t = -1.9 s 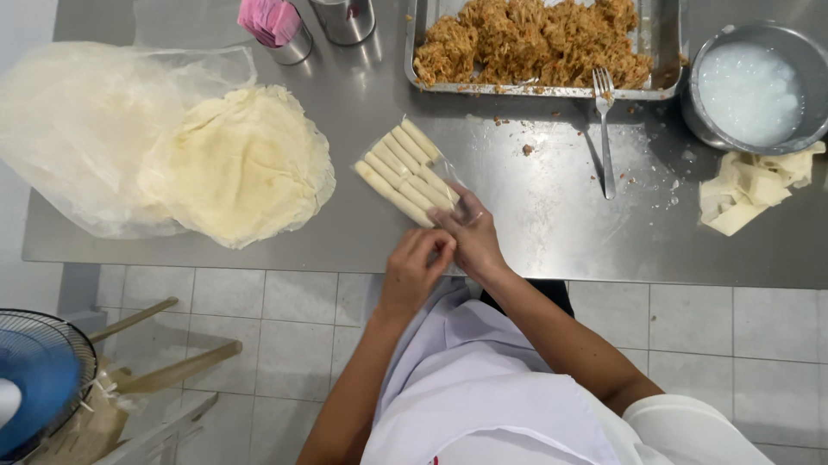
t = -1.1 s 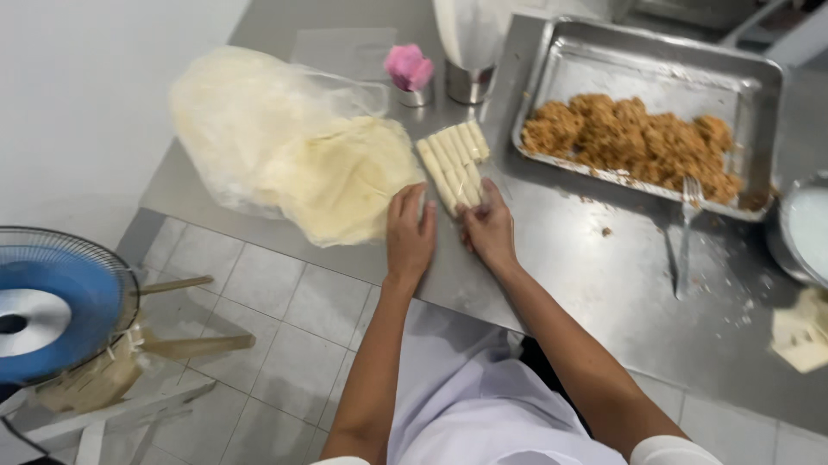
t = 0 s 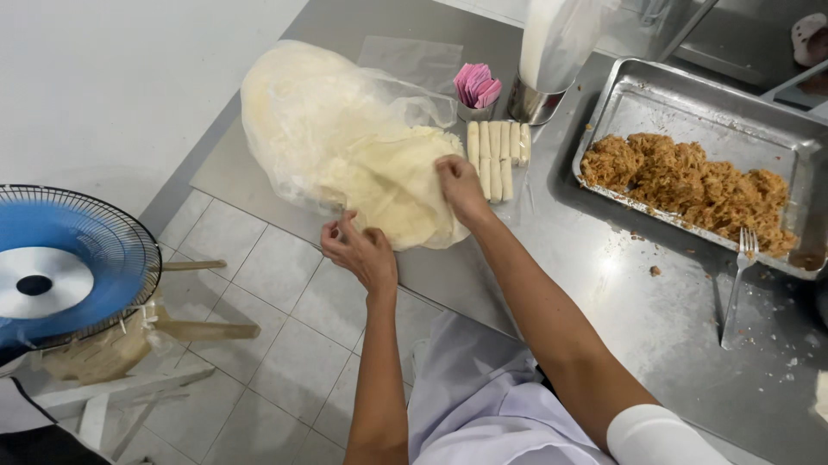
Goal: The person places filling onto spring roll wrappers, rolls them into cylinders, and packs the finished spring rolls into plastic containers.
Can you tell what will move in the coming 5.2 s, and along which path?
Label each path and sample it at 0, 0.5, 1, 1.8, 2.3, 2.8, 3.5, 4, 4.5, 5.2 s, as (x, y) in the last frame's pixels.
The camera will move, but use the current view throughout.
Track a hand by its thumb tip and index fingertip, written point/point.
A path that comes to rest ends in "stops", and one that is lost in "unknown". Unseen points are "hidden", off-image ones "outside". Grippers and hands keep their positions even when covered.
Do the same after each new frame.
metal fork: (739, 279) (739, 279) (739, 279) (739, 279) (739, 279) (739, 279) (716, 244) (701, 219) (617, 328) (733, 285)
spring roll wrapper / roll: (408, 194) (602, 173) (623, 318) (698, 306) (661, 266) (669, 334) (592, 297) (592, 281) (584, 282) (590, 267)
thin round spring roll wrapper: hidden hidden hidden (454, 202) (415, 193) stops
left hand: (373, 241)/(364, 220) (471, 229)/(436, 185) (573, 307)/(565, 311) (481, 193)/(435, 191) (632, 272)/(644, 259) (631, 347)/(633, 336) (601, 287)/(597, 272) (621, 306)/(625, 268) (577, 350)/(574, 346) (589, 276)/(586, 273)
right hand: (436, 176)/(426, 179) (604, 163)/(608, 163) (642, 283)/(646, 268) (727, 302)/(708, 303) (694, 281)/(698, 268) (709, 336)/(705, 319) (746, 286)/(744, 273) (719, 251)/(706, 245) (663, 341)/(648, 334) (611, 294)/(609, 295)

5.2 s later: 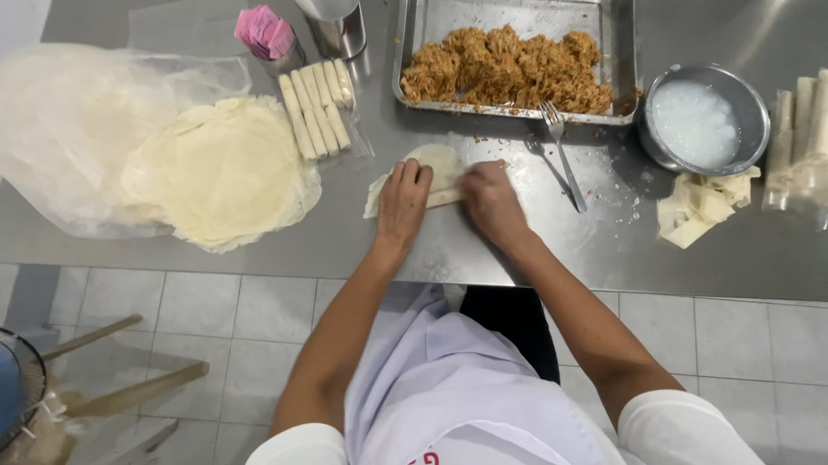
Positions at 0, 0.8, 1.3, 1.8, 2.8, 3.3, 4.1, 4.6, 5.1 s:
spring roll wrapper / roll: (428, 185) (435, 172) (449, 115) (435, 225) (423, 169) (422, 228) (433, 216) (438, 214) (434, 209)
left hand: (428, 193)/(425, 191) (442, 217)/(445, 193) (438, 149)/(454, 133) (449, 273)/(447, 258) (440, 215)/(442, 208) (455, 273)/(451, 254) (434, 250)/(436, 243) (443, 247)/(446, 230) (440, 241)/(440, 230)
right hand: (456, 202)/(457, 204) (437, 207)/(445, 209) (717, 94)/(706, 138) (462, 203)/(450, 165) (597, 127)/(567, 116) (440, 222)/(417, 196) (453, 241)/(451, 228) (455, 237)/(458, 212) (444, 245)/(441, 239)

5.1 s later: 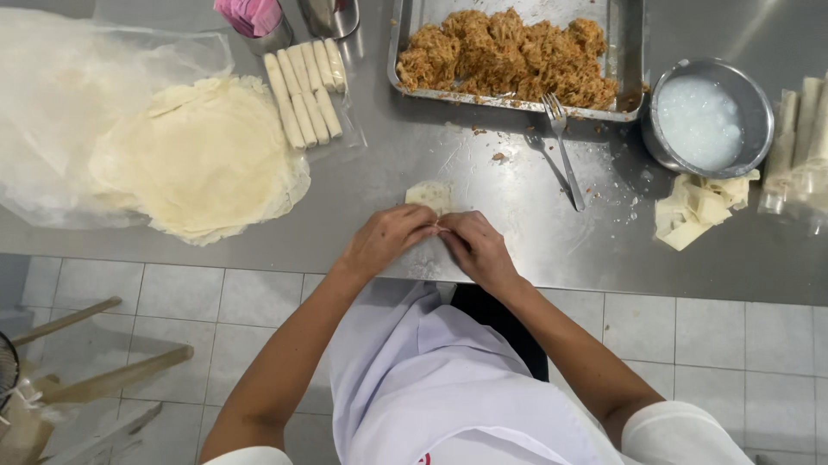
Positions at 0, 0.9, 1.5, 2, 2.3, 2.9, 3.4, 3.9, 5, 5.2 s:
metal fork: (561, 146) (561, 146) (561, 146) (561, 146) (561, 146) (561, 146) (561, 146) (561, 146) (489, 83) (485, 138)
spring roll wrapper / roll: (431, 205) (433, 201) (431, 176) (422, 139) (358, 96) (375, 102) stops
spring roll wrapper / roll: hidden hidden hidden hidden (202, 164) (436, 222) (450, 185) (457, 141) (440, 186) (427, 187)
left hand: (436, 239)/(436, 227) (426, 202)/(419, 197) (430, 190)/(430, 181) (264, 159)/(260, 156) (148, 189)/(129, 193) (378, 204)/(390, 206) (439, 206)/(452, 185) (450, 196)/(392, 113) (445, 189)/(423, 151) (459, 253)/(456, 230)
right hand: (440, 243)/(437, 237) (443, 202)/(441, 202) (432, 194)/(427, 183) (422, 148)/(420, 141) (352, 116)/(359, 115) (428, 164)/(443, 154) (449, 181)/(446, 176) (492, 121)/(485, 120) (499, 101)/(486, 97) (508, 164)/(485, 156)

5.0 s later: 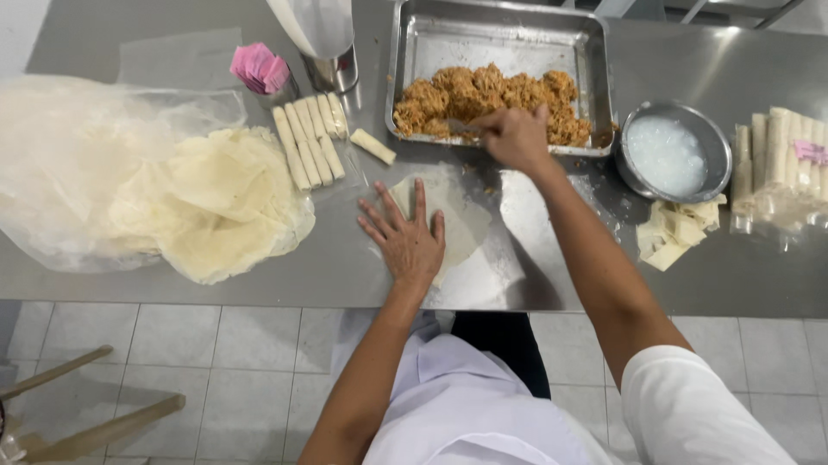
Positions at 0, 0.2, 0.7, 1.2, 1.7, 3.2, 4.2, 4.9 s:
metal fork: (476, 128) (476, 175) (533, 206) (553, 183) stops
spring roll wrapper / roll: (437, 220) (425, 221) (430, 221) (441, 210) (440, 198) (427, 241) stops
left hand: (441, 222)/(420, 189) (458, 281)/(454, 259) (441, 266)/(439, 262) (430, 220)/(430, 219) (439, 239)/(444, 229) (450, 287)/(442, 275) (452, 286)/(439, 275) (430, 282)/(433, 271)
right hand: (486, 143)/(474, 140) (498, 198)/(477, 191) (554, 234)/(535, 220) (466, 222)/(465, 224) (464, 221)/(470, 228) (434, 239)/(419, 214) (663, 132)/(627, 162) (457, 234)/(461, 220)

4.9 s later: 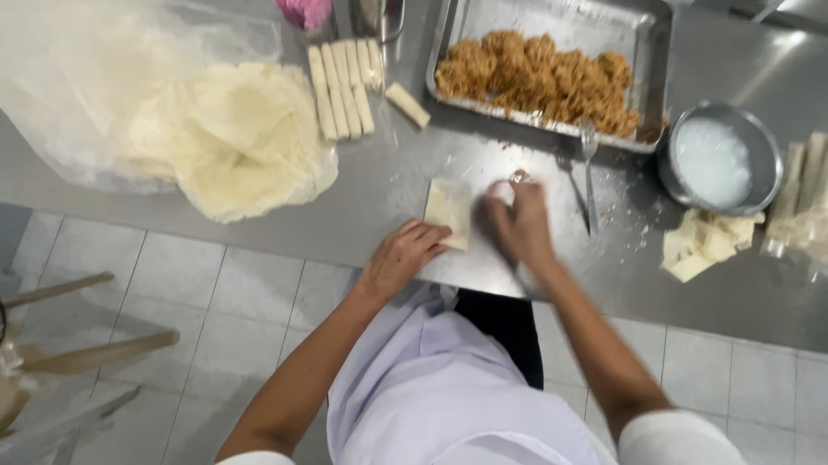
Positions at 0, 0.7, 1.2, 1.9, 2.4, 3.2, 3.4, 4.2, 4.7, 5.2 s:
clear plastic pack of spring rolls: (344, 88) (344, 88) (344, 88) (344, 88) (344, 88) (344, 88) (344, 88) (429, 168) (429, 165) (434, 173)
spring roll wrapper / roll: (408, 106) (408, 106) (408, 106) (408, 106) (402, 99) (439, 184) (506, 180) (700, 168) (493, 253) (475, 208)
spring roll wrapper / roll: (448, 214) (452, 211) (452, 193) (450, 215) (373, 183) (429, 181) (502, 180) (698, 177) (493, 259) (472, 213)
left hand: (447, 254)/(451, 243) (455, 206)/(446, 207) (450, 190)/(449, 189) (449, 232)/(451, 215) (370, 187)/(368, 177) (435, 186)/(420, 170) (451, 179)/(432, 174) (433, 175)/(416, 148) (472, 229)/(478, 223) (446, 227)/(461, 194)
right hand: (482, 209)/(488, 196) (464, 207)/(459, 205) (464, 192)/(462, 193) (462, 226)/(458, 219) (414, 125)/(413, 111) (444, 200)/(444, 179) (447, 203)/(448, 183) (695, 175)/(722, 160) (497, 277)/(509, 249) (466, 247)/(492, 227)

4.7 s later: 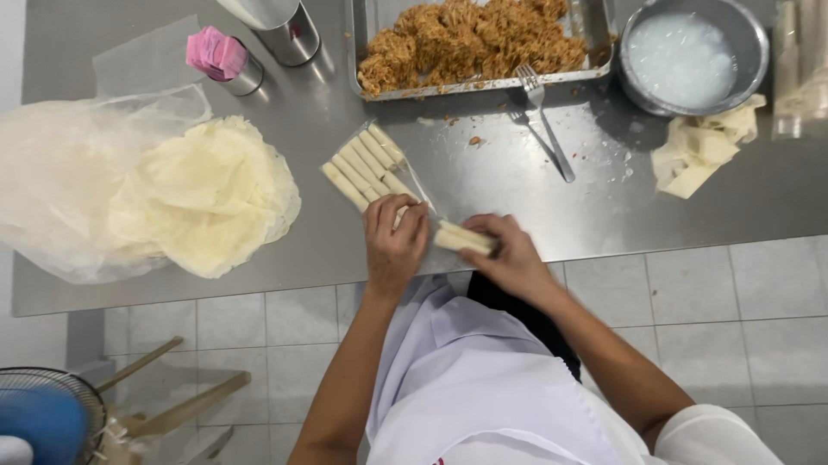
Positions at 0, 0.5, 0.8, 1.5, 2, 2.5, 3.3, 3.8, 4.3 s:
clear plastic pack of spring rolls: (370, 172) (380, 176) (374, 176) (362, 182) (372, 198) (383, 201) (345, 177) (349, 184) (377, 205)
spring roll wrapper / roll: (466, 234) (429, 197) (424, 191) hidden hidden hidden hidden hidden hidden
spring roll wrapper / roll: (459, 243) (420, 206) hidden hidden hidden hidden hidden hidden hidden
left hand: (425, 221)/(427, 214) (407, 225)/(405, 190) (427, 217)/(410, 184) (385, 258)/(378, 223) (394, 220)/(394, 217) (364, 202)/(352, 199) (359, 235)/(353, 233) (372, 267)/(376, 258) (352, 200)/(318, 177)
right hand: (467, 259)/(473, 228) (425, 241)/(442, 214) (449, 220)/(451, 210) (396, 235)/(418, 204) (424, 214)/(397, 190) (430, 214)/(396, 210) (405, 209)/(402, 203) (382, 233)/(380, 199) (455, 204)/(464, 200)

